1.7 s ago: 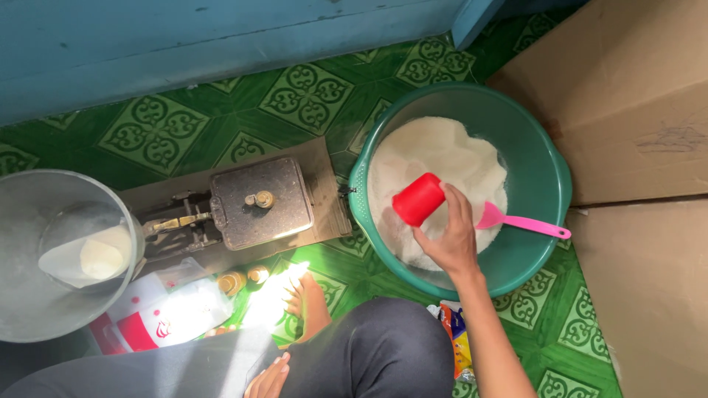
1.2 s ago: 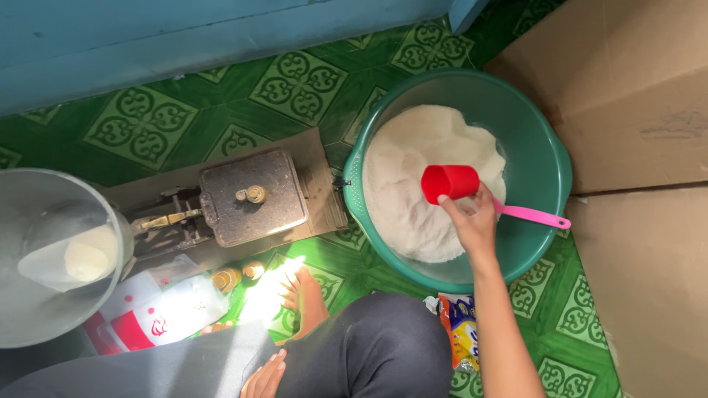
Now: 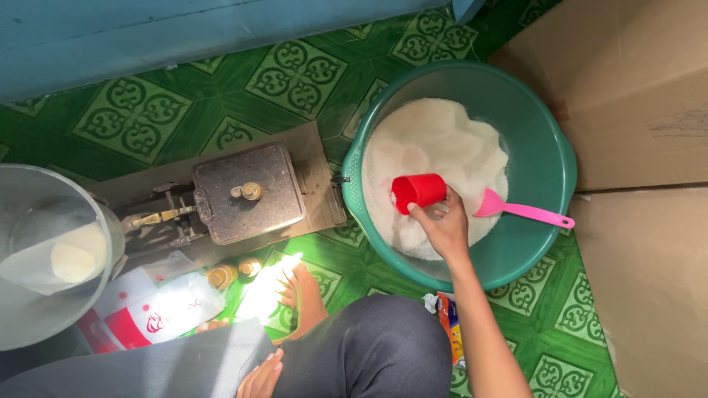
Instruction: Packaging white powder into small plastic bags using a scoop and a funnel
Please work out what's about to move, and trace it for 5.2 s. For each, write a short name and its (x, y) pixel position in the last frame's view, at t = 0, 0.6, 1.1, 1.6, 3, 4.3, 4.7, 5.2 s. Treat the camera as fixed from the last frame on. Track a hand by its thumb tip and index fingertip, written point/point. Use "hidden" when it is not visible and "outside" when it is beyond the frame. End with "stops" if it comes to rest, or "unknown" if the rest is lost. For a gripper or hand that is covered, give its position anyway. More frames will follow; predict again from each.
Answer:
left hand: (274, 392)/(278, 363) (366, 262)/(370, 253) (382, 219)/(387, 215) (367, 227)/(388, 212) (361, 228)/(386, 213) (390, 204)/(396, 199) (395, 209)/(401, 199) (406, 205)/(397, 182)
right hand: (413, 206)/(437, 184) (422, 218)/(448, 192) (416, 223)/(448, 193) (414, 224)/(447, 193) (411, 224)/(443, 191) (400, 219)/(450, 184) (426, 211)/(435, 188) (417, 221)/(410, 199)

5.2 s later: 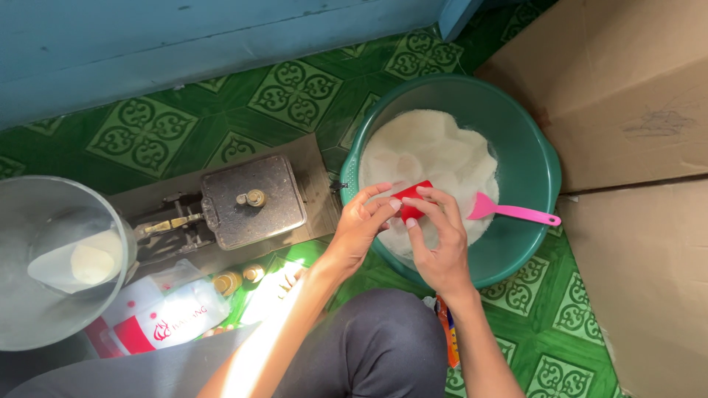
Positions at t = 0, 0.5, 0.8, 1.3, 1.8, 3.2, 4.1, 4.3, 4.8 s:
left hand: (401, 204)/(393, 184) (406, 198)/(391, 181) (407, 199)/(392, 179) (414, 202)/(401, 179) (407, 200)/(392, 176) (422, 213)/(428, 202) (422, 212)/(424, 209) (420, 208)/(422, 203) (421, 205)/(423, 207)
right hand: (412, 218)/(405, 198) (423, 211)/(413, 193) (417, 211)/(412, 195) (415, 204)/(416, 200) (428, 197)/(429, 200) (424, 207)/(415, 207) (424, 209)/(414, 212) (439, 202)/(426, 203) (436, 204)/(444, 193)

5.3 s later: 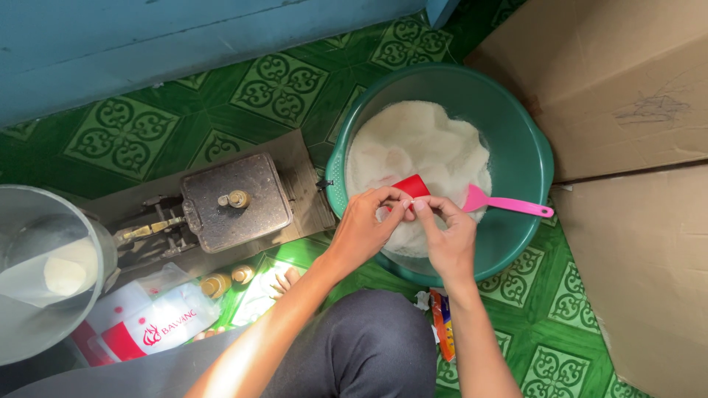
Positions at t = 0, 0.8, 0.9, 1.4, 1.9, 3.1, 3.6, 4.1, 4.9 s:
right hand: (415, 202)/(413, 199) (418, 204)/(414, 201) (417, 203)/(412, 201) (416, 205)/(412, 204) (415, 206)/(410, 207) (417, 209)/(414, 206) (416, 209)/(413, 201) (414, 211)/(414, 205) (427, 208)/(416, 204)

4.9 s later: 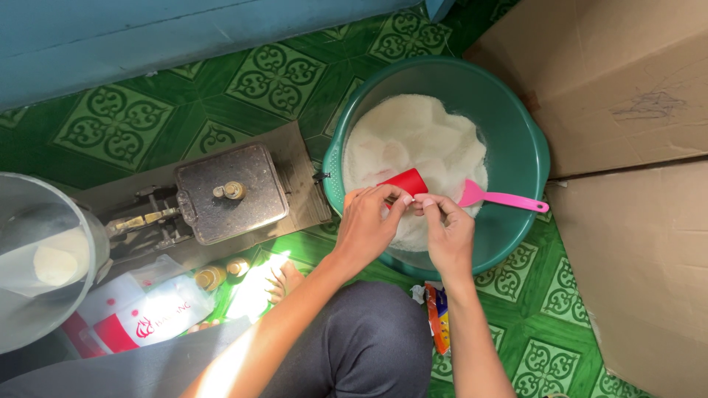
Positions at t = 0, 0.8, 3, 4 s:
left hand: (407, 200)/(408, 204) (378, 211)/(377, 193) unknown
right hand: (426, 201)/(414, 196) (418, 212)/(419, 209) outside outside

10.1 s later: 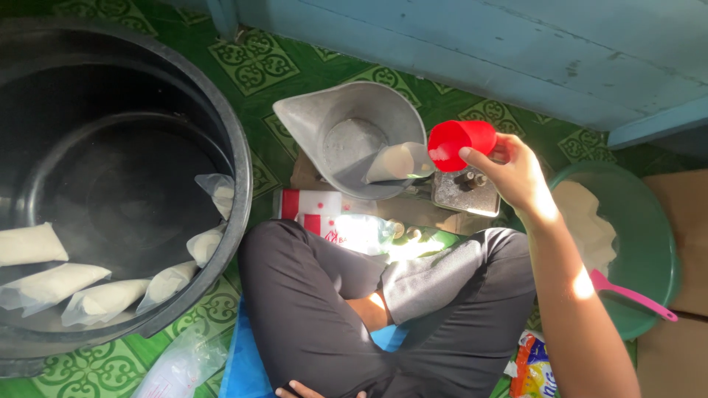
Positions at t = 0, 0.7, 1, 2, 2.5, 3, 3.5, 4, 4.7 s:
red plastic cup: (460, 145) (652, 247) (614, 273) (641, 278) (646, 268) (599, 266) (611, 270) (636, 275) (648, 242)
right hand: (453, 153)/(483, 138) (625, 255)/(684, 252) (595, 284)/(642, 269) (642, 281)/(657, 273) (624, 280)/(674, 268) (584, 272)/(615, 267) (615, 273)/(621, 276) (646, 278)/(649, 279) (671, 248)/(658, 244)

